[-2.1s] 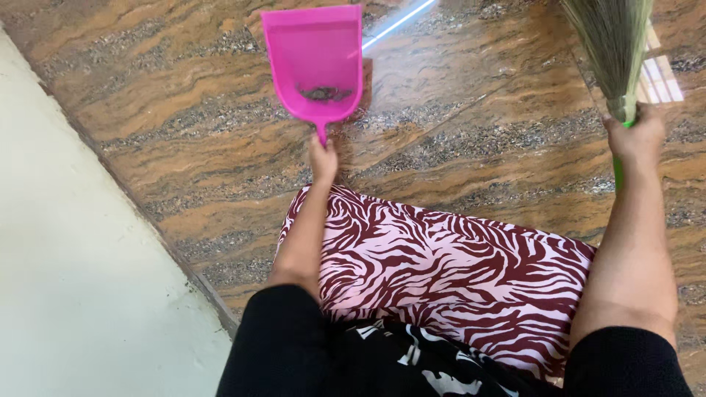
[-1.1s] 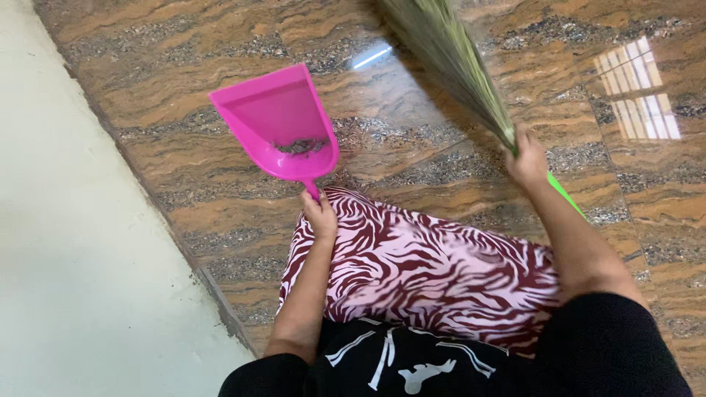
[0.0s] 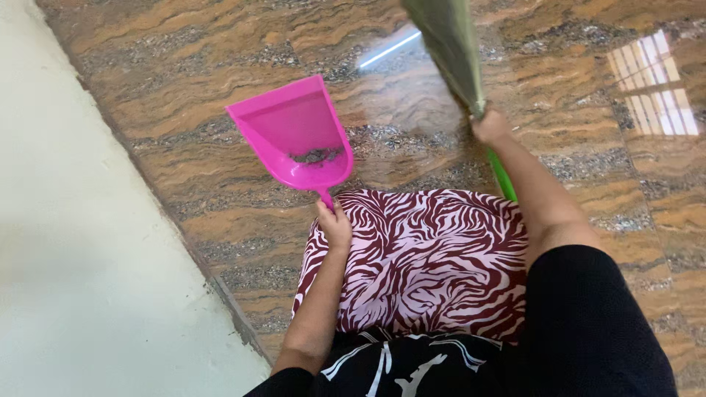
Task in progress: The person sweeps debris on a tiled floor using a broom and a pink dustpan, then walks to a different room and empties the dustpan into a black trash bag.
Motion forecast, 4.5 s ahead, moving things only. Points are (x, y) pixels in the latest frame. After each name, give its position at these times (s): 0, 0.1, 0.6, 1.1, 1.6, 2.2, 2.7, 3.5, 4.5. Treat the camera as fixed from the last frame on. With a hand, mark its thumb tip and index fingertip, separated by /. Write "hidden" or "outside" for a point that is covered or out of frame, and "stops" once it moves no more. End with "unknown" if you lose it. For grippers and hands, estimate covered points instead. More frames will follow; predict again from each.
pink plastic dustpan: (296, 135) (300, 134) (303, 129) (309, 129) (324, 124) (318, 124) (320, 121) (309, 123) (300, 125)
grass broom with green handle: (470, 93) (492, 99) (561, 177) (608, 115) (650, 110) (600, 87) (577, 150) (480, 148) (512, 185)
left hand: (336, 200)/(330, 198) (338, 200)/(331, 196) (342, 201)/(335, 198) (343, 201)/(336, 198) (353, 198)/(346, 195) (345, 198)/(338, 193) (352, 196)/(345, 192) (345, 196)/(338, 192) (341, 197)/(335, 193)
right hand: (470, 118)/(483, 111) (489, 125)/(504, 119) (589, 210)/(595, 187) (630, 145)/(640, 120) (638, 150)/(669, 126) (602, 98)/(612, 71) (583, 207)/(607, 181) (470, 196)/(491, 176) (536, 219)/(540, 192)

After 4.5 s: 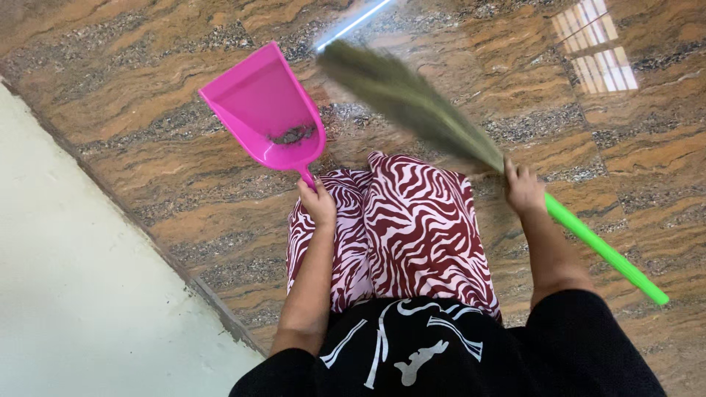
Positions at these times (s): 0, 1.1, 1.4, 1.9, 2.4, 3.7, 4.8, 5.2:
pink plastic dustpan: (267, 110) (362, 79) (361, 62) (360, 64) (355, 73) (328, 90) (313, 83) (310, 88)
grass broom with green handle: (481, 150) (567, 85) (550, 105) (593, 113) (592, 116) (602, 86) (533, 92) (507, 119)
left hand: (318, 180)/(311, 177) (340, 134)/(336, 124) (341, 117)/(335, 107) (340, 118)/(333, 107) (332, 127)/(332, 119) (318, 148)/(306, 139) (298, 137)/(294, 129) (303, 146)/(293, 137)
right hand: (506, 179)/(507, 153) (564, 113)/(585, 79) (577, 130)/(572, 101) (598, 147)/(614, 112) (606, 158)/(631, 128) (600, 118)/(628, 77) (533, 117)/(550, 76) (525, 152)/(535, 114)

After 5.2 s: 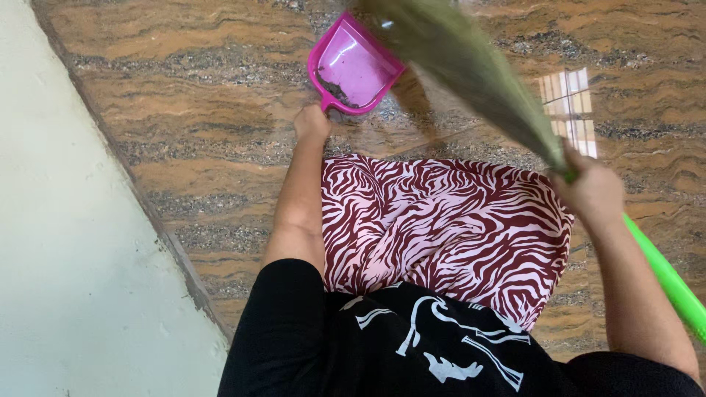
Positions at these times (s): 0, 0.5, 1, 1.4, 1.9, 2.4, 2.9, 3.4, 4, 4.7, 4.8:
pink plastic dustpan: (353, 66) (314, 69) (304, 59) (308, 63) (242, 70) (254, 77) (302, 71) (323, 77) (335, 73) (342, 80) (347, 83)
grass broom with green handle: (538, 139) (592, 57) (504, 69) (505, 124) (510, 159) (467, 153) (553, 124) (540, 180) (589, 170) (496, 127) (486, 114)
left hand: (329, 120)/(321, 110) (295, 122)/(286, 123) (283, 108)/(275, 111) (299, 108)/(285, 116) (257, 134)/(245, 120) (280, 164)/(270, 152) (320, 161)/(305, 148) (328, 163)/(314, 145) (339, 156)/(324, 140) stops
right hand: (548, 171)/(564, 140) (577, 98)/(596, 85) (519, 86)/(516, 64) (518, 156)/(528, 122) (530, 191)/(535, 165) (487, 169)/(486, 149) (548, 138)/(560, 116) (555, 195)/(562, 175) (575, 188)/(602, 166) (490, 169)/(507, 149) (485, 151)/(502, 131)

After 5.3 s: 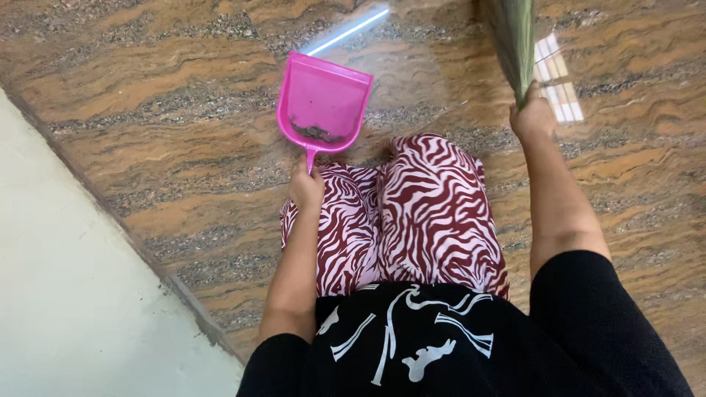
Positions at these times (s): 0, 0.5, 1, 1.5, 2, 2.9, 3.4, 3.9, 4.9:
pink plastic dustpan: (323, 104) (325, 86) (328, 76) (323, 83) (319, 86) (303, 85) (302, 82) (296, 84) (254, 108)
grass broom with green handle: (518, 75) (520, 70) (526, 114) (521, 131) (501, 143) (520, 58) (499, 119) (464, 129) (448, 69)
left hand: (313, 167)/(305, 154) (307, 136)/(303, 132) (309, 127)/(305, 114) (311, 135)/(305, 123) (319, 141)/(307, 134) (288, 136)/(282, 132) (286, 134)/(282, 124) (284, 134)/(281, 126) (240, 162)/(236, 151)
right hand: (512, 106)/(536, 79) (525, 81)/(522, 54) (542, 135)/(544, 106) (537, 153)/(538, 122) (516, 162)/(518, 131) (516, 72)/(519, 38) (507, 144)/(510, 110) (478, 148)/(477, 117) (468, 97)/(466, 66)

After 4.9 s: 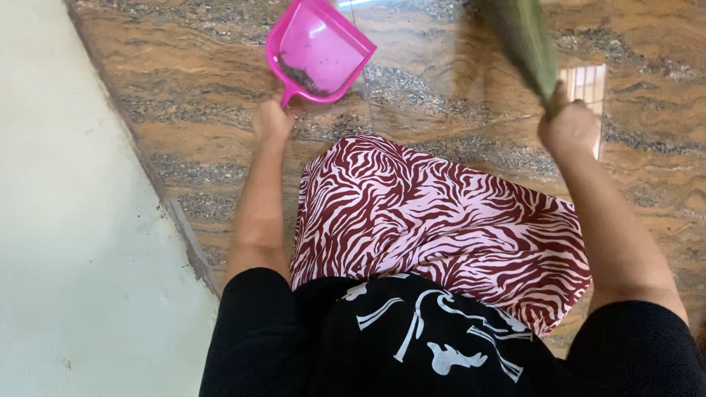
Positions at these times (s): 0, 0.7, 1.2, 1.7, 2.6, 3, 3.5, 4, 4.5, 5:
pink plastic dustpan: (318, 50) (364, 76) (372, 79) (367, 73) (315, 65) (349, 58) (326, 56) (354, 54) (374, 64) (379, 65)
grass broom with green handle: (541, 79) (582, 192) (583, 222) (552, 198) (487, 161) (531, 116) (495, 173) (481, 91) (567, 97) (569, 167)
left hand: (285, 105)/(284, 92) (328, 121)/(324, 114) (332, 127)/(333, 114) (329, 129)/(327, 110) (326, 155)/(312, 138) (350, 153)/(338, 139) (348, 151)/(336, 141) (355, 150)/(343, 139) (364, 146)/(350, 137) (364, 148)/(352, 139)
right hand: (549, 116)/(561, 82) (583, 221)/(600, 197) (578, 254)/(602, 221) (565, 253)/(583, 222) (500, 174)/(497, 155) (530, 130)/(544, 106) (510, 185)/(502, 160) (482, 99)/(496, 74) (553, 142)/(576, 123) (587, 181)/(592, 164)

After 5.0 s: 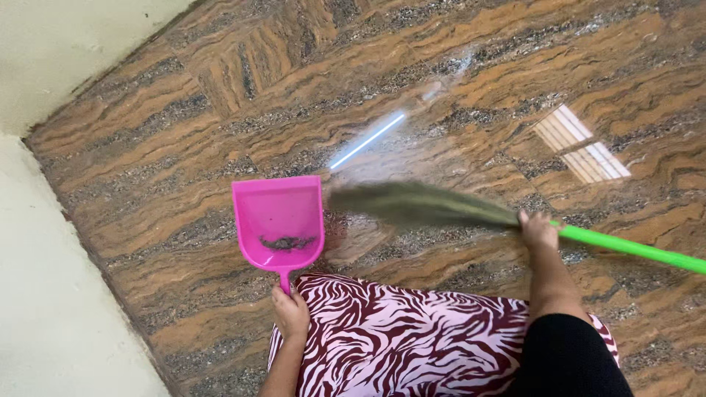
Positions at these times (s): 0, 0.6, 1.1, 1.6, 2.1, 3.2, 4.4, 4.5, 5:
pink plastic dustpan: (279, 224) (284, 220) (306, 212) (312, 213) (301, 215) (284, 215) (251, 222) (254, 222) (261, 215)
grass broom with green handle: (503, 217) (522, 132) (596, 219) (576, 192) (477, 154) (469, 182) (377, 236) (392, 221) (468, 155)
left hand: (293, 287)/(282, 284) (299, 283)/(288, 280) (311, 277)/(300, 274) (318, 276)/(308, 270) (309, 283)/(298, 276) (303, 280)/(294, 274) (292, 285)/(280, 283) (293, 284)/(281, 281) (290, 281)/(279, 276)
right hand: (526, 222)/(521, 205) (523, 168)/(547, 145) (576, 231)/(583, 224) (557, 227)/(574, 221) (497, 187)/(500, 172) (501, 213)/(499, 192) (382, 270)/(393, 250) (398, 260)/(412, 232) (477, 188)/(493, 163)

